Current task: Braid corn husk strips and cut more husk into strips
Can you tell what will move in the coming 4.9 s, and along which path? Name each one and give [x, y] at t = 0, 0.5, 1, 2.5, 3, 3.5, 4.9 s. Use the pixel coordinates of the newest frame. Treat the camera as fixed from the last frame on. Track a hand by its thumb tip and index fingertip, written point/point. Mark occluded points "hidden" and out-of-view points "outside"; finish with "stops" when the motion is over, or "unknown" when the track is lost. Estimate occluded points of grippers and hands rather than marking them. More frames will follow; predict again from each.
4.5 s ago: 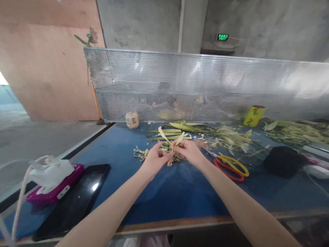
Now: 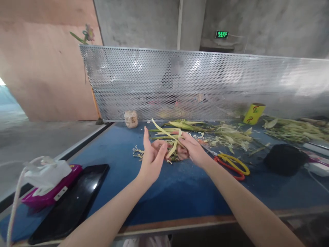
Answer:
pale corn husk braid with loose ends: [176, 141] [172, 146] [167, 145] [167, 145] [170, 146] stops
left hand: [167, 145]/[145, 128] [173, 149]/[149, 131] [168, 147]/[148, 136] [167, 145]/[150, 132] [170, 148]/[154, 132] [171, 150]/[157, 131] [175, 153]/[157, 135]
right hand: [177, 138]/[172, 134] [175, 145]/[171, 135] [170, 153]/[168, 155] [174, 149]/[164, 144] [172, 149]/[175, 153] [170, 148]/[173, 144] [173, 149]/[170, 149]

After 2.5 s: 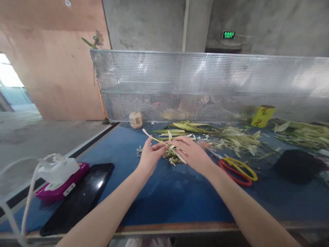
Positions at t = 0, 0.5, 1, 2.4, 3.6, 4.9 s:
pale corn husk braid with loose ends: [170, 146] [173, 147] [173, 148] [171, 149] [176, 152] [177, 154]
left hand: [170, 146]/[154, 133] [173, 150]/[158, 132] [175, 151]/[161, 132] [178, 154]/[161, 136] [180, 153]/[174, 139] [179, 154]/[177, 144]
right hand: [177, 150]/[168, 145] [175, 150]/[178, 154] [173, 149]/[176, 145] [176, 150]/[173, 150] [184, 151]/[173, 148] [180, 155]/[169, 146]

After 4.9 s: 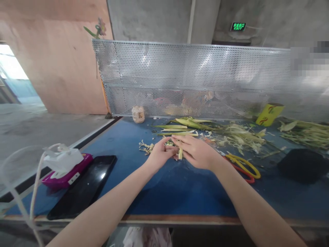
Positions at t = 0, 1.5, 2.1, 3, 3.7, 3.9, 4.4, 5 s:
pale corn husk braid with loose ends: [179, 149] [178, 146] [181, 144] [179, 144] [179, 140] stops
left hand: [182, 149]/[179, 139] [178, 147]/[174, 137] [181, 152]/[173, 134] [180, 148]/[170, 128] [178, 144]/[163, 121] [178, 143]/[162, 122] [175, 139]/[157, 121] [176, 140]/[162, 122]
right hand: [183, 150]/[171, 140] [183, 148]/[182, 149] [184, 147]/[184, 151] [184, 145]/[184, 150] [181, 141]/[185, 144] [181, 141]/[182, 143] [175, 143]/[176, 131] [174, 144]/[175, 138]

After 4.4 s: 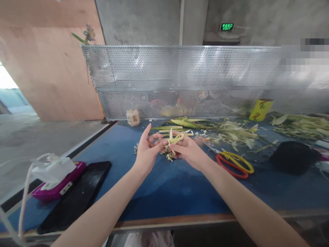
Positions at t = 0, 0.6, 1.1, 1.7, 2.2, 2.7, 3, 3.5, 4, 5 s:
pale corn husk braid with loose ends: [172, 141] [173, 141] [177, 137] [181, 138] [181, 137] [169, 145] [169, 146] [169, 145] [169, 148] [171, 143]
left hand: [168, 141]/[150, 124] [169, 142]/[155, 125] [170, 144]/[156, 128] [176, 150]/[168, 134] [178, 154]/[169, 132] [175, 150]/[157, 124] [173, 147]/[157, 123] [171, 143]/[158, 125] [169, 143]/[150, 122] [171, 144]/[156, 126]
right hand: [168, 145]/[169, 132] [167, 146]/[168, 140] [178, 134]/[179, 134] [179, 133]/[180, 132] [183, 128]/[180, 134] [171, 144]/[169, 133] [172, 142]/[170, 128] [171, 146]/[166, 144] [167, 151]/[164, 145] [169, 144]/[170, 143]

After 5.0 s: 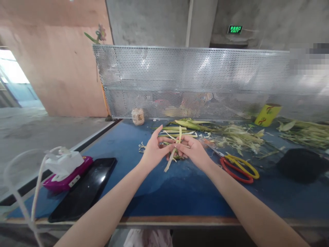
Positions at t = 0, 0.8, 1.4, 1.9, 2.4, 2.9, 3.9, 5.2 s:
left hand: [177, 143]/[161, 125] [178, 146]/[164, 125] [182, 149]/[171, 128] [176, 143]/[157, 123] [173, 139]/[161, 127] [177, 143]/[162, 124] [177, 144]/[170, 129] [183, 150]/[164, 134]
right hand: [174, 143]/[176, 143] [178, 139]/[174, 146] [181, 138]/[181, 140] [178, 145]/[184, 156] [178, 144]/[177, 146] [177, 143]/[177, 148] [177, 143]/[177, 142] [176, 141]/[178, 144]

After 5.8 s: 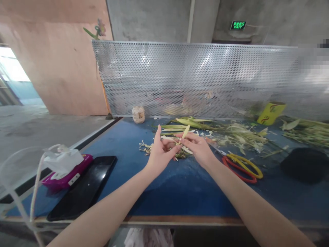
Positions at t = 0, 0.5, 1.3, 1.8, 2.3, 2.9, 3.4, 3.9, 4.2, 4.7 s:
pale corn husk braid with loose ends: [181, 141] [180, 141] [174, 140] [176, 140] [180, 144] [182, 141] [183, 142] [176, 149] stops
left hand: [181, 146]/[159, 125] [183, 147]/[160, 123] [177, 143]/[158, 121] [176, 141]/[165, 121] [179, 148]/[159, 120] [182, 148]/[183, 158] [182, 147]/[182, 163] [173, 144]/[174, 142] [167, 139]/[167, 128] [165, 136]/[167, 127]
right hand: [179, 140]/[176, 137] [178, 140]/[174, 142] [178, 145]/[186, 155] [179, 144]/[187, 155] [176, 147]/[171, 140] [179, 138]/[181, 143] [180, 140]/[181, 145] [172, 151]/[172, 154] [172, 150]/[175, 157] [172, 148]/[174, 156]

